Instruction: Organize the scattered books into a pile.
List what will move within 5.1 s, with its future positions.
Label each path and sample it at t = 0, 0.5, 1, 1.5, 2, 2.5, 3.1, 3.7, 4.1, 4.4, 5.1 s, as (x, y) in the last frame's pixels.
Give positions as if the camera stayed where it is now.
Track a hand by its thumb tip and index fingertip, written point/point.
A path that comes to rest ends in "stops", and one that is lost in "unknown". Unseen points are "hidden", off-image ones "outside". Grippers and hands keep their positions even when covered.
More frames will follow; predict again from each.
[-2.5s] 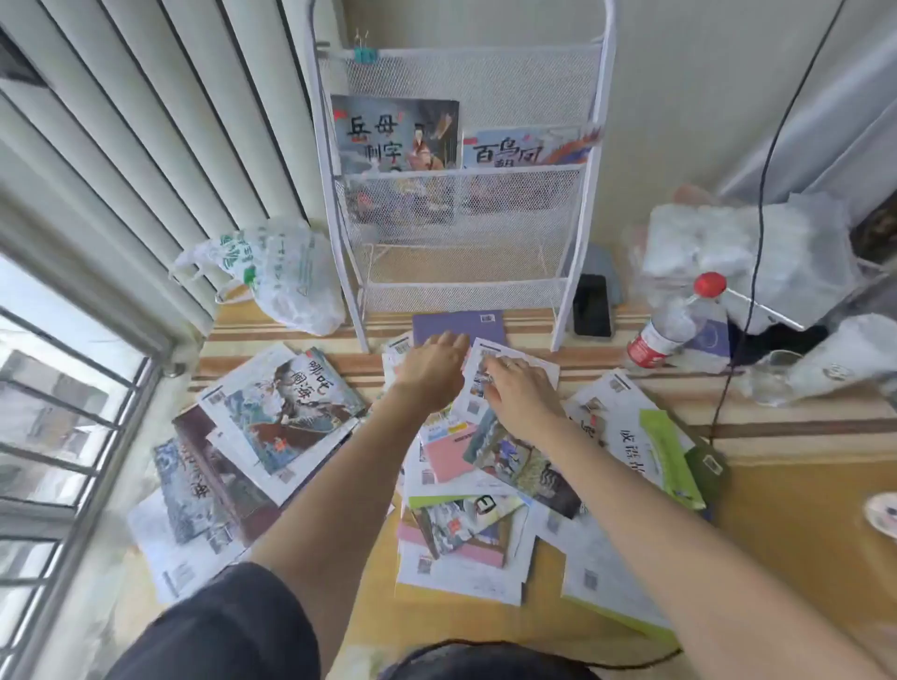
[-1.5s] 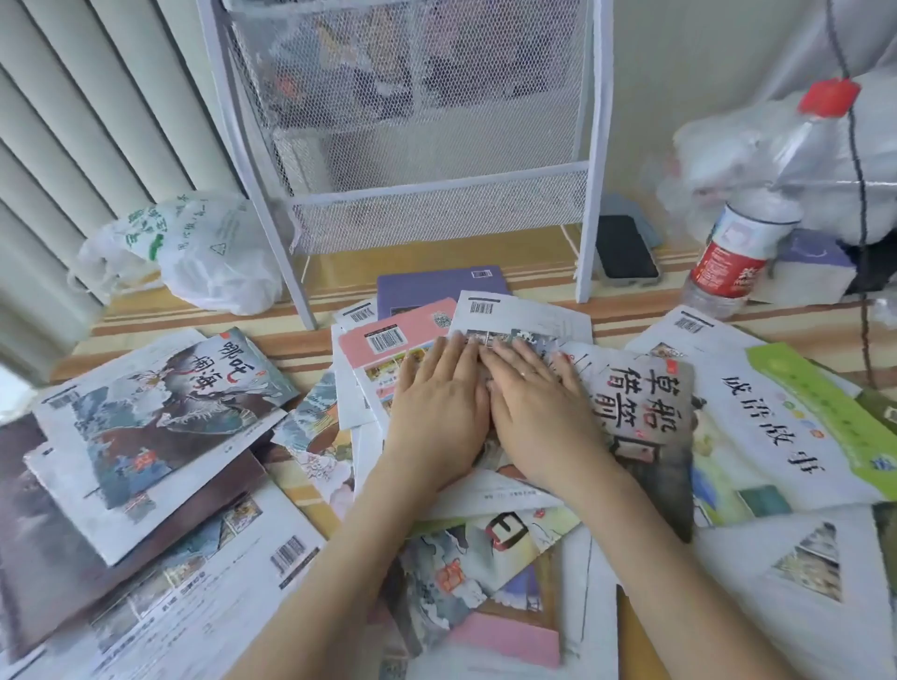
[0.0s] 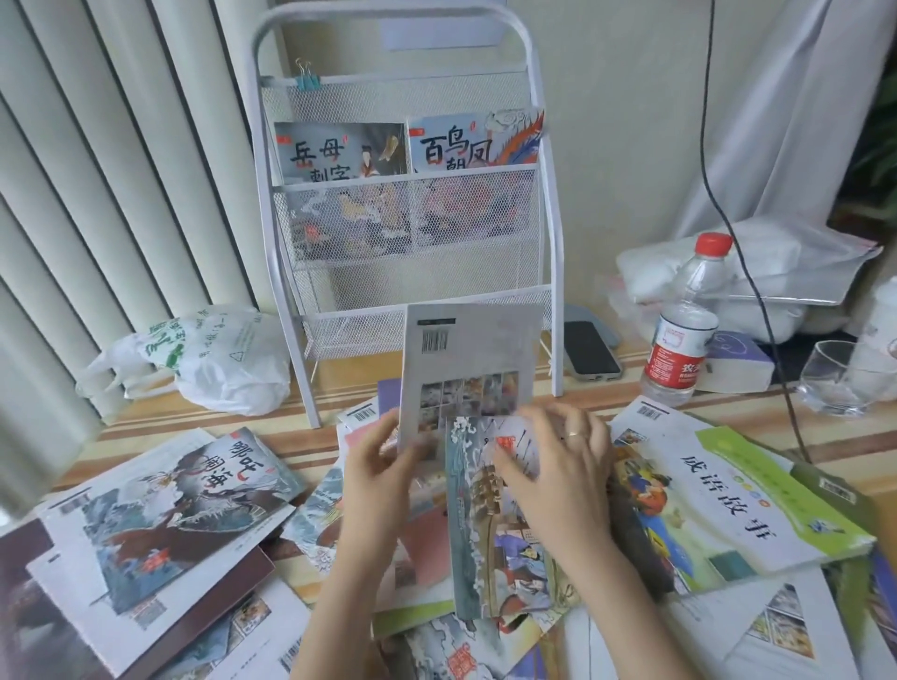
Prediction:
picture book with boat cover (草船借箭): (521, 512) (536, 530) (497, 540) (438, 441) (441, 467) (452, 487) (467, 528) (491, 546) (529, 555) (528, 582) (528, 582)
picture book with gray cover (猴子捞月): (469, 376) (411, 465) (441, 419) (438, 399) (436, 381) (451, 401) (501, 434) (519, 441) hidden hidden hidden
green-edged storybook (成语故事): (729, 505) (729, 505) (729, 505) (729, 505) (729, 505) (737, 508) (759, 529) (782, 535) (796, 531) (806, 532) outside
bunch of picture books with warrior cover (木兰从军): (757, 624) (757, 624) (757, 624) (757, 624) (757, 624) (757, 624) (757, 624) (757, 624) (757, 624) (685, 561) (772, 587)
left hand: (425, 439)/(440, 413) (353, 467)/(380, 462) (384, 411)/(404, 390) (399, 438)/(383, 382) (417, 445)/(411, 412) (378, 452)/(345, 407) (403, 467)/(386, 411) (429, 460)/(415, 409) (452, 471)/(455, 402) (675, 512)/(647, 455) (658, 526)/(645, 452)
right hand: (496, 438)/(516, 414) (556, 412)/(541, 422) (494, 418)/(488, 423) (403, 420)/(425, 360) (471, 448)/(487, 375) (590, 505)/(586, 474) (601, 491)/(633, 465) (633, 512)/(632, 455) (665, 501)/(647, 469) (692, 515)/(669, 466) (818, 521)/(792, 487)

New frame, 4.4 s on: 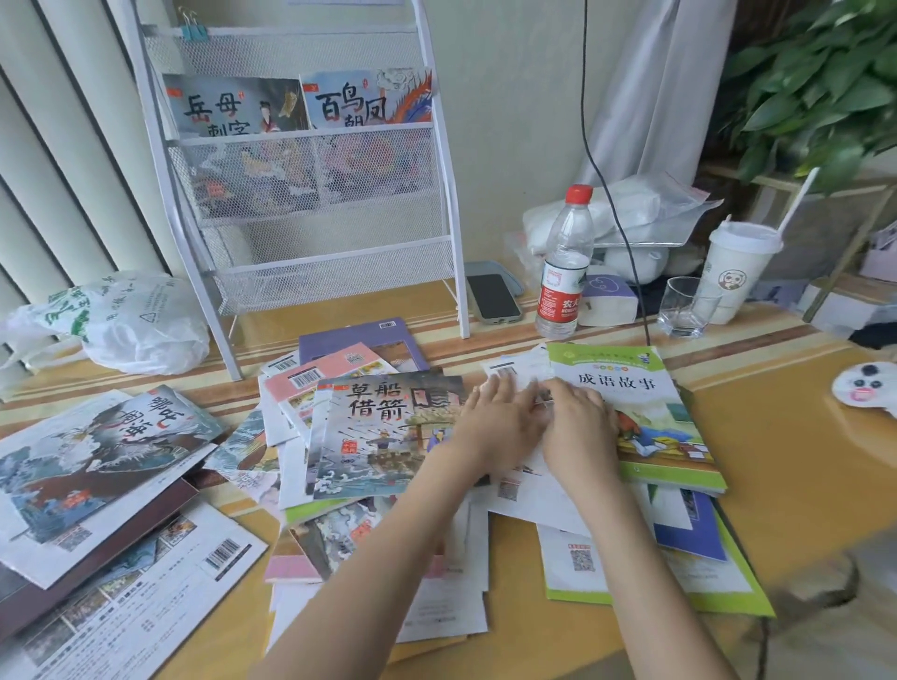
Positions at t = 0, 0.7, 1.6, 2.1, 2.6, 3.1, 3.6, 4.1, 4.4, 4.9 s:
green-edged storybook (成语故事): (634, 414) (732, 428) (724, 424) stops
bunch of picture books with warrior cover (木兰从军): (533, 435) (584, 439) (561, 339) (578, 392) (554, 356) (543, 374) (538, 369) (535, 373) (522, 350) (564, 366)
left hand: (543, 412)/(528, 373) (530, 424)/(524, 369) (524, 329)/(524, 322) (481, 402)/(557, 346) (482, 374)/(483, 362) (462, 379)/(453, 355) (452, 378)/(445, 342) (490, 364)/(467, 368) (471, 341)/(462, 340) (481, 301)/(484, 297)
right hand: (558, 414)/(543, 379) (648, 408)/(636, 388) (595, 352)/(592, 349) (590, 377)/(589, 384) (593, 362)/(572, 378) (596, 364)/(593, 375) (630, 342)/(587, 343) (590, 346)/(564, 354) (614, 320)/(603, 324) (616, 307)/(589, 323)

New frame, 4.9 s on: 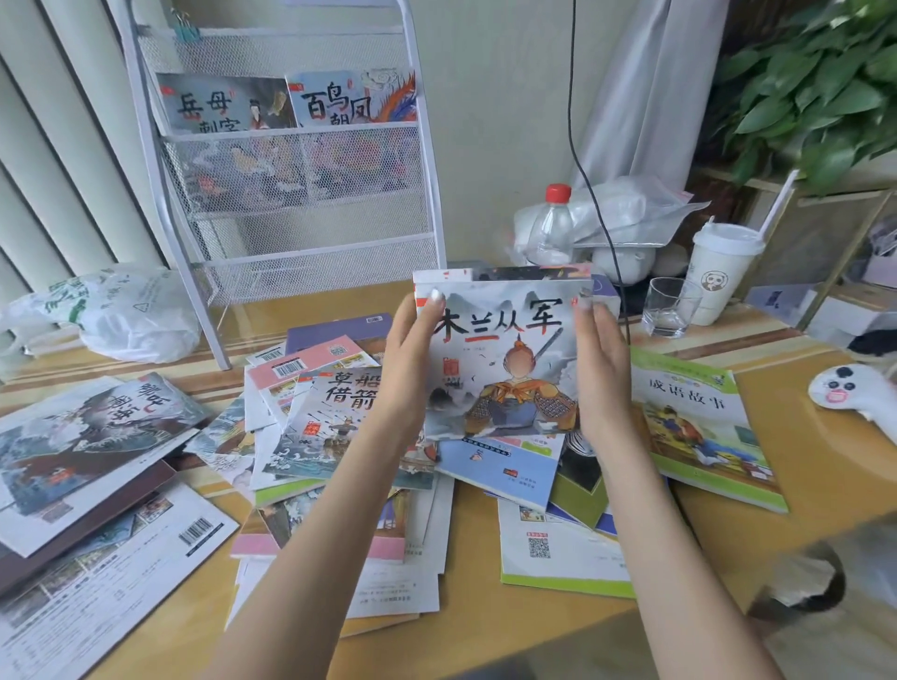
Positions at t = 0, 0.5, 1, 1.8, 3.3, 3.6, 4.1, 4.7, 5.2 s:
bunch of picture books with warrior cover (木兰从军): (505, 353) (508, 360) (465, 348) (370, 410) (245, 418) (247, 425) (288, 434) stops
pink-edged storybook (成语故事): (301, 369) (301, 369) (301, 369) (301, 369) (352, 396) (385, 360) (452, 351) (474, 423) (463, 438)
left hand: (445, 294)/(451, 291) (477, 345)/(473, 342) (435, 357)/(399, 338) (327, 393)/(323, 400) (222, 429)/(209, 443) (227, 439)/(215, 447) (266, 440)/(250, 449) (267, 431)/(240, 441) (253, 426)/(247, 446)
right hand: (577, 302)/(554, 318) (574, 336)/(556, 333) (529, 331)/(524, 336) (423, 397)/(429, 366) (341, 394)/(363, 391) (420, 341)/(427, 350) (548, 327)/(531, 335) (497, 353)/(497, 357) (451, 367)/(453, 361)

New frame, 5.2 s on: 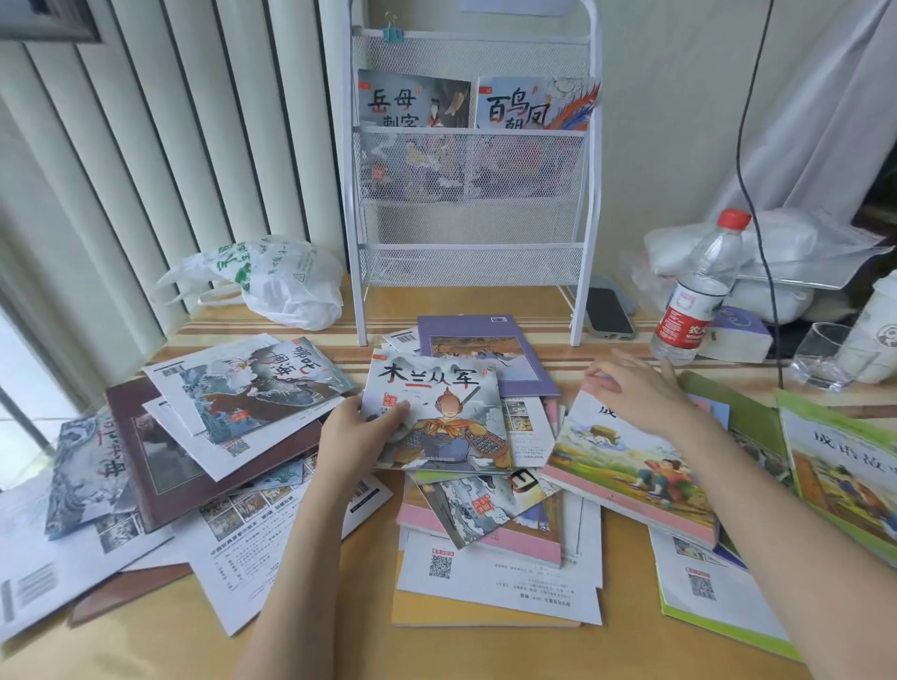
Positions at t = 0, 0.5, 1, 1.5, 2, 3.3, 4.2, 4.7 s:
bunch of picture books with warrior cover (木兰从军): (437, 412) (423, 410) (404, 393) (406, 364) (409, 371) (375, 378) (359, 370) (355, 375)
purple book: (484, 353) (477, 348) (497, 349) (529, 324) (593, 372) (633, 409) stops
bunch of picture books (盘古开天辟地, 大闹天宫): (526, 428) (526, 428) (526, 428) (526, 428) (526, 428) (468, 402) (461, 404) (455, 408)
left hand: (407, 403)/(397, 421) (375, 393)/(373, 417) (350, 386)/(349, 401) (353, 380)/(358, 396) (356, 379)/(363, 391) (322, 382)/(323, 402) (308, 389)/(315, 413) (300, 388)/(302, 410)
right hand: (587, 380)/(585, 373) (477, 387)/(487, 355) (502, 378)/(495, 379) (566, 350)/(564, 353) (611, 370)/(582, 351) (442, 407)/(451, 366) (486, 379)/(453, 358) (442, 454)/(440, 399)

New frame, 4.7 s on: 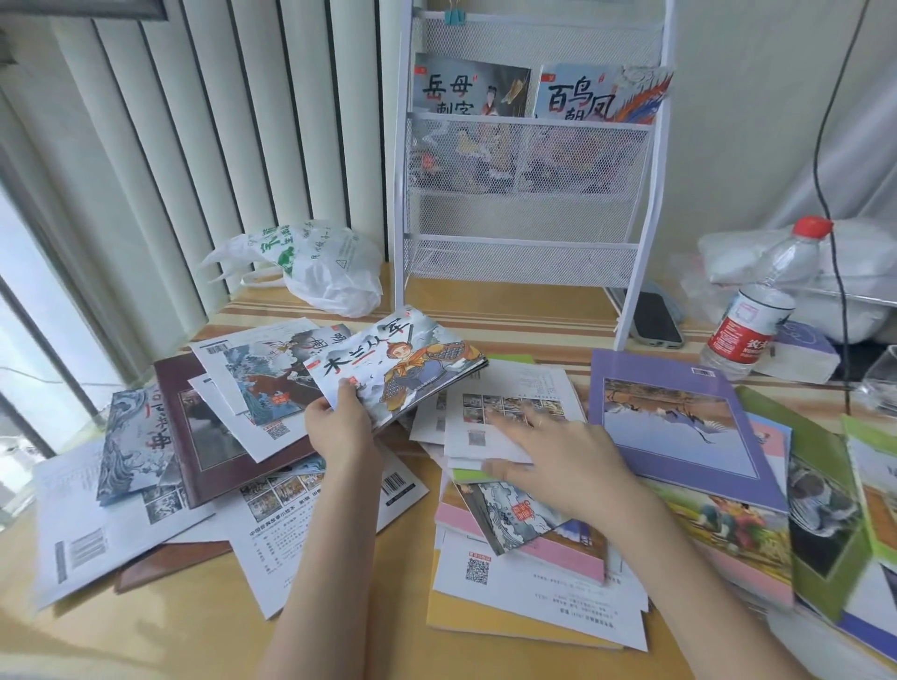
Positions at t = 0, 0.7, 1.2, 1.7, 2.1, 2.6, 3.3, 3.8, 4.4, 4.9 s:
bunch of picture books with warrior cover (木兰从军): (397, 367) (409, 376) (408, 373) (394, 345) (481, 408) (508, 437) stops
bunch of picture books (盘古开天辟地, 大闹天宫): (507, 411) (510, 407) (506, 394) (530, 329) (594, 296) (527, 350) (513, 360) (542, 353) (541, 351) (510, 357)
left hand: (340, 376)/(340, 398) (351, 381)/(355, 404) (352, 377)/(357, 399) (342, 367)/(347, 397) (432, 383)/(422, 392) (401, 340)/(430, 345) (433, 371)/(406, 338) (461, 358)/(455, 385) (480, 384)/(478, 377) (417, 333)/(403, 349)
right hand: (482, 455)/(482, 398) (478, 449)/(481, 406) (517, 435)/(480, 396) (570, 366)/(542, 321) (616, 322)/(610, 325) (555, 365)/(567, 350) (543, 383)/(547, 372) (569, 374)/(579, 362) (565, 374)/(571, 365) (542, 383)/(554, 369)

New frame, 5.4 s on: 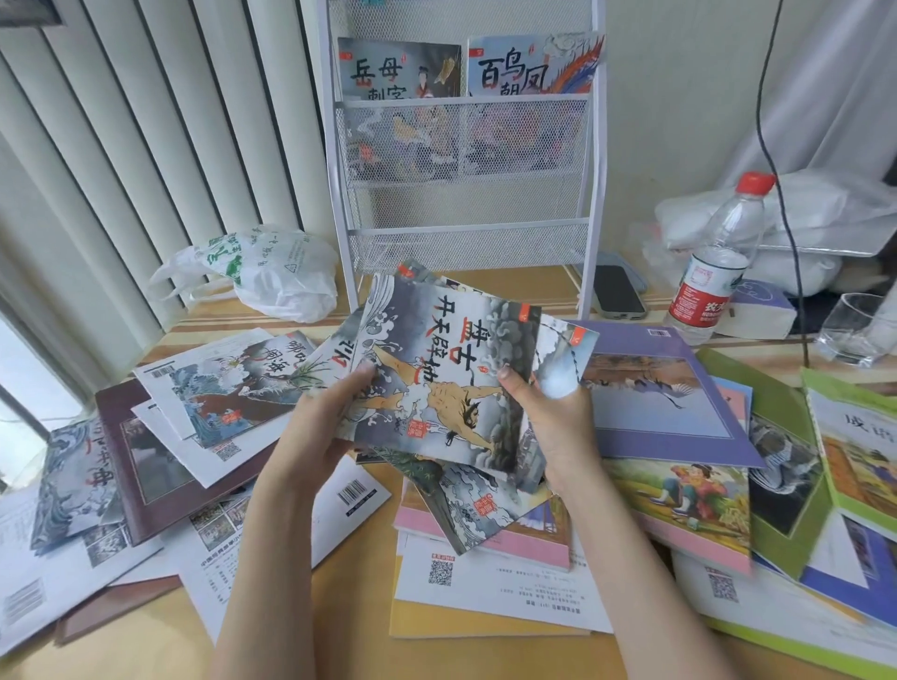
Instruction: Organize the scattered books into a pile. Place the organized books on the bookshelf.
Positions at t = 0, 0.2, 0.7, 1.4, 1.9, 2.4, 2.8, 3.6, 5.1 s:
bunch of picture books (盘古开天辟地, 大闹天宫): (446, 376) (433, 363) (454, 316) (464, 297) (461, 304) (474, 333) (476, 329) (481, 330) (454, 355)
left hand: (376, 363)/(397, 366) (365, 367)/(370, 373) (343, 357)/(353, 392) (300, 310)/(362, 304) (428, 335)/(393, 310) (434, 344)/(411, 319) (445, 357)/(423, 369) (441, 354)/(431, 363) (413, 352)/(404, 325)
right hand: (500, 363)/(518, 365) (562, 344)/(560, 346) (528, 255)/(562, 228) (489, 238)/(501, 163) (466, 260)/(492, 171) (531, 229)/(530, 260) (543, 201)/(534, 222) (581, 228)/(552, 239) (483, 345)/(523, 312)

